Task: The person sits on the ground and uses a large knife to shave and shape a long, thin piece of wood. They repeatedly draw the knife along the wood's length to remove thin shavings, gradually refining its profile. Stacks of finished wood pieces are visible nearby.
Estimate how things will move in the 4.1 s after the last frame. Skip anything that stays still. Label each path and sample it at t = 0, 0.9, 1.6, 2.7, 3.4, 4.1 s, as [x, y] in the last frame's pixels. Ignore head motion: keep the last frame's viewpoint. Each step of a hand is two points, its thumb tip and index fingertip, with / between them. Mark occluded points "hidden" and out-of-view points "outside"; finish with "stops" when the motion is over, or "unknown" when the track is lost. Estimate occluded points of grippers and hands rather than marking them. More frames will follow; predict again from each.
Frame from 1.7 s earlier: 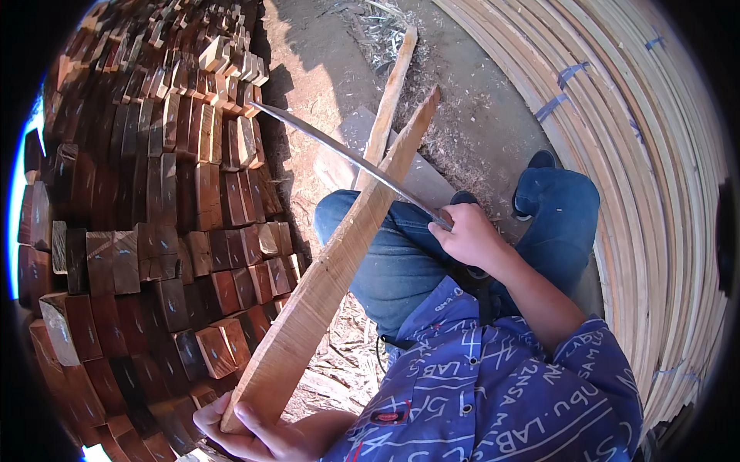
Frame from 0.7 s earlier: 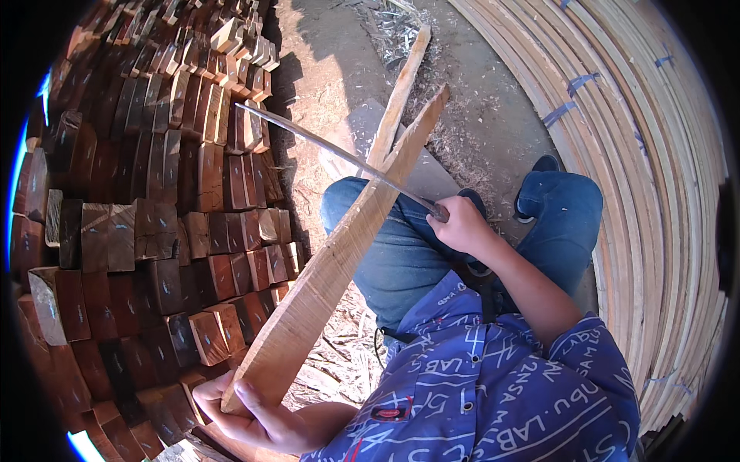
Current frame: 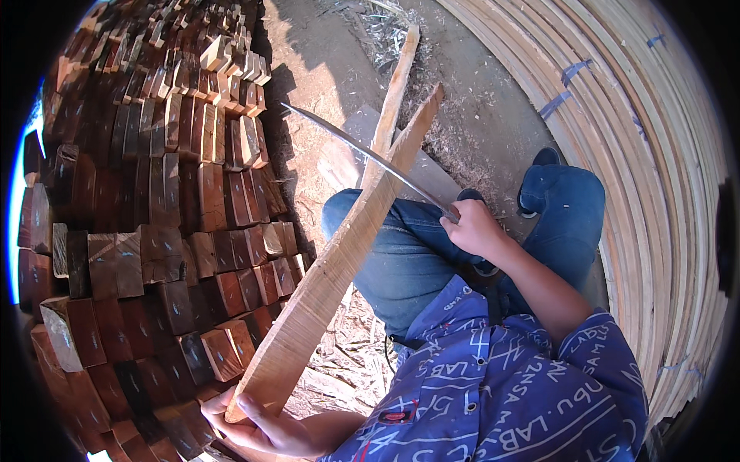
large machete knife: [379, 161] [302, 196] [389, 170] [335, 206] [386, 160] [384, 143]
long tapered wooden plank: [345, 252] [368, 255] [378, 256] [374, 250] [359, 237] [360, 229]
left hand: [228, 398]/[227, 395] [278, 399]/[251, 419] [319, 408]/[282, 417] [325, 408]/[291, 410] [288, 381]/[262, 380] [278, 390]/[255, 393]
right hand: [444, 222]/[450, 221] [434, 240]/[438, 236] [472, 228]/[476, 224] [447, 243]/[452, 241] [457, 209]/[457, 206] [449, 197]/[452, 195]

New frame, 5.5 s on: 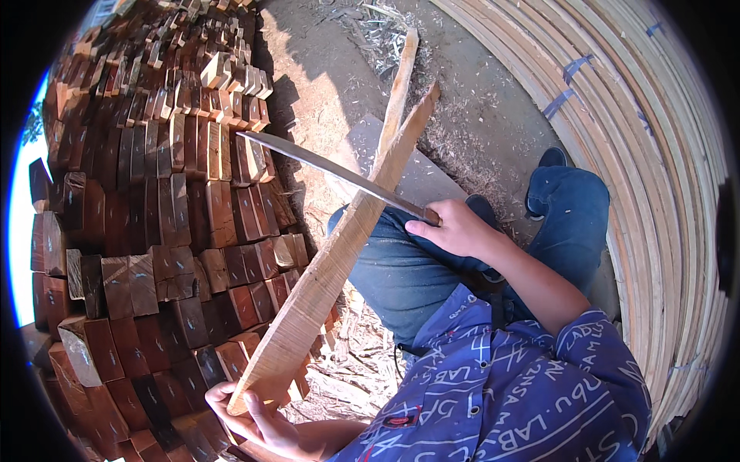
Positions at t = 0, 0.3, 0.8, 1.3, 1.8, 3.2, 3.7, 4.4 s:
large machete knife: [347, 176] [323, 212] [318, 237] [334, 216] [332, 216] [296, 242] [296, 237] [352, 173]
long tapered wooden plank: [341, 248] [353, 256] [351, 272] [357, 265] [353, 260] stops
left hand: [241, 393]/[234, 386] [271, 388]/[265, 392] [276, 383]/[260, 389] [269, 387]/[259, 392] [261, 380]/[257, 390] [260, 373]/[250, 382] [262, 373]/[249, 383] [258, 375]/[242, 384]
right hand: [409, 230]/[430, 228] [394, 245]/[420, 247] [413, 265]/[424, 260] [423, 251]/[431, 251] [424, 252]/[429, 252] [408, 261]/[417, 258] [408, 272]/[411, 269] [431, 222]/[436, 222]

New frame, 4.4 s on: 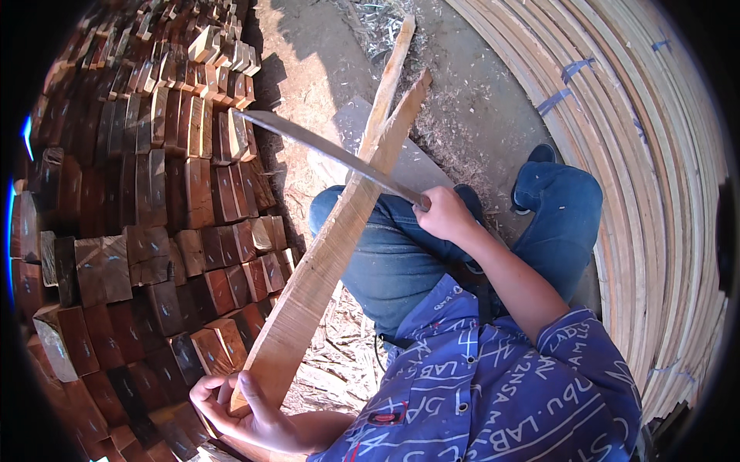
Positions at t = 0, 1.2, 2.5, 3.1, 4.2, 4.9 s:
large machete knife: [340, 154] [398, 122] [424, 132] [408, 137] [362, 187] [349, 176]
long tapered wooden plank: [335, 243] [350, 239] [350, 247] [369, 269] [384, 293] [323, 280]
left hand: [238, 369]/[221, 378] [264, 373]/[239, 384] [343, 393]/[301, 389] [370, 397]/[335, 409] [406, 385]/[367, 402] [336, 367]/[308, 394]
right hand: [420, 209]/[424, 209] [440, 191]/[447, 193] [447, 215]/[464, 220] [453, 207]/[468, 213] [459, 233]/[467, 233] [440, 223]/[446, 219]

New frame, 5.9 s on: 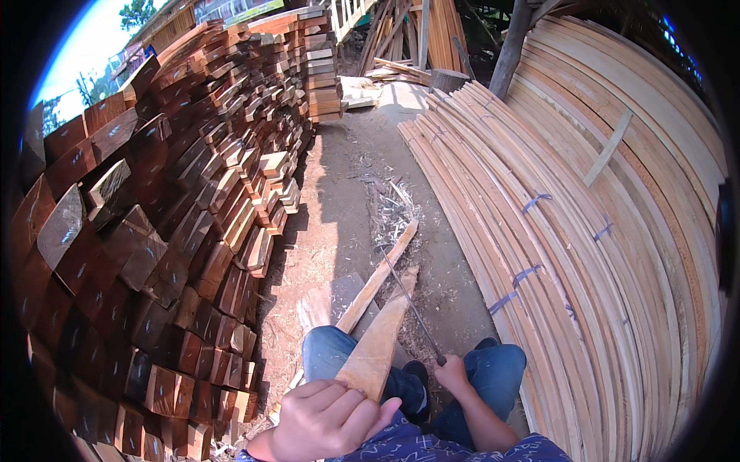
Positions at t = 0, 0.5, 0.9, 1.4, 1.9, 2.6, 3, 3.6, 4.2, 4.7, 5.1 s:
large machete knife: [414, 310] [409, 309] [330, 317] [349, 301] [328, 314] [392, 310] [330, 321] [349, 318] [390, 311] [390, 319] [370, 288]
long tapered wooden plank: [382, 331] [381, 335] [383, 335] [387, 332] [395, 337] [401, 328] [395, 332] [380, 350] [381, 341] [373, 338] [367, 338]
left hand: [386, 400]/[354, 413] [377, 400]/[350, 409] [372, 419]/[349, 410] [368, 411]/[357, 407] [376, 413]/[373, 413] [382, 399]/[369, 403] [375, 404]/[364, 402] [358, 427]/[346, 423] [353, 419]/[337, 412] [338, 409]/[308, 405] [326, 399]/[302, 398]
right hand: [428, 360]/[436, 365] [429, 359]/[433, 360] [402, 370]/[406, 370] [402, 366]/[409, 371] [401, 372]/[405, 375] [420, 364]/[425, 369] [403, 374]/[407, 373] [408, 378]/[411, 378] [413, 372]/[420, 374] [413, 371]/[422, 369] [400, 372]/[414, 377]

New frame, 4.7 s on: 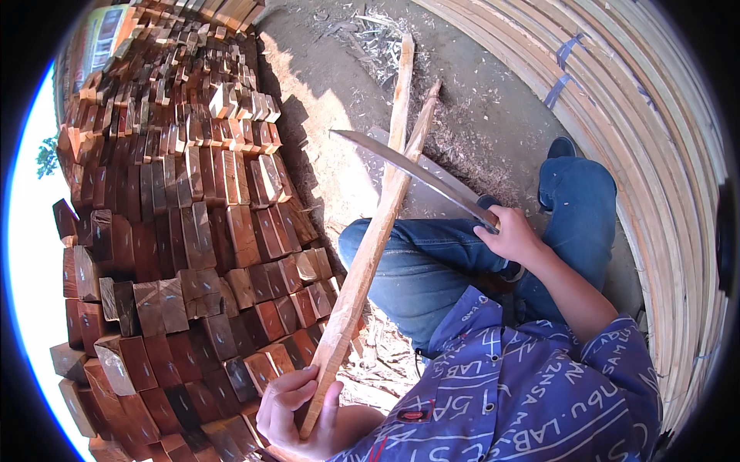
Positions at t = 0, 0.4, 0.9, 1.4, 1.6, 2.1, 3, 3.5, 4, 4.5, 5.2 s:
large machete knife: [421, 174] [358, 165] [342, 214] [345, 228] [339, 231] [338, 217] [353, 222] [361, 209] [349, 214] [344, 205] [378, 188]
long tapered wooden plank: [370, 254] [366, 255] [377, 262] [375, 266] [372, 266] [371, 261] [365, 268] [351, 283] [342, 297] stops
left hand: [346, 381]/[312, 388] [341, 362]/[313, 373] [355, 367]/[337, 365] [354, 365]/[337, 363] [353, 365]/[336, 365] [352, 366]/[334, 369] [359, 362]/[340, 357] [363, 361]/[343, 354] [363, 358]/[343, 354] [368, 358]/[348, 354] [369, 360]/[349, 358]
right hand: [475, 231]/[487, 223] [446, 259]/[470, 255] [433, 272]/[451, 271] [438, 276]/[450, 273] [451, 261]/[459, 256] [443, 272]/[465, 270] [446, 265]/[457, 259] [453, 259]/[466, 255] [444, 259]/[464, 254] [452, 266]/[471, 260] [464, 241]/[480, 241]

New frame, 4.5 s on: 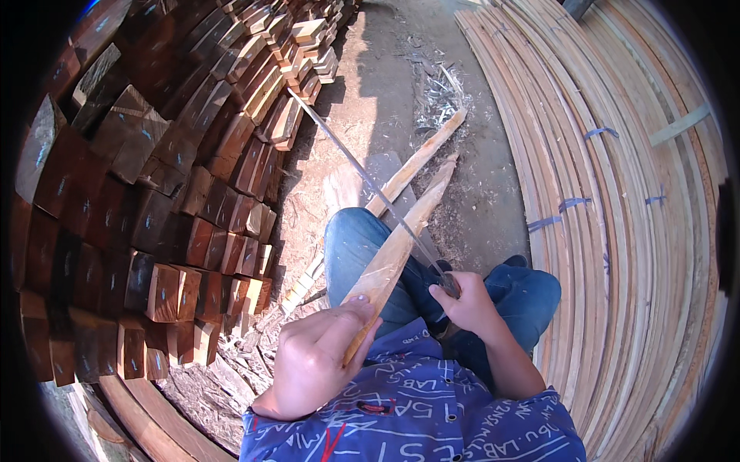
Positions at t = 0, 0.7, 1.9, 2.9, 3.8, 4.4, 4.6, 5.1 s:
large machete knife: [373, 188] [401, 196] [389, 192] [363, 184] [366, 178] [377, 164] [401, 186] [444, 188]
long tapered wooden plank: [393, 256] [398, 254] [406, 243] [406, 247] [408, 244] [414, 233] [416, 238] [429, 232]
left hand: [370, 325]/[363, 310] [376, 326]/[366, 314] [368, 319]/[359, 310] [371, 319]/[362, 308] [362, 319]/[358, 302] [361, 312]/[354, 297] [372, 328]/[359, 309] [388, 335]/[360, 297]
right hand: [431, 289]/[445, 293] [441, 278]/[451, 285] [438, 281]/[448, 285] [432, 280]/[439, 281] [431, 272]/[437, 272] [434, 261]/[438, 261] [438, 258]/[442, 259] [451, 255]/[455, 257]

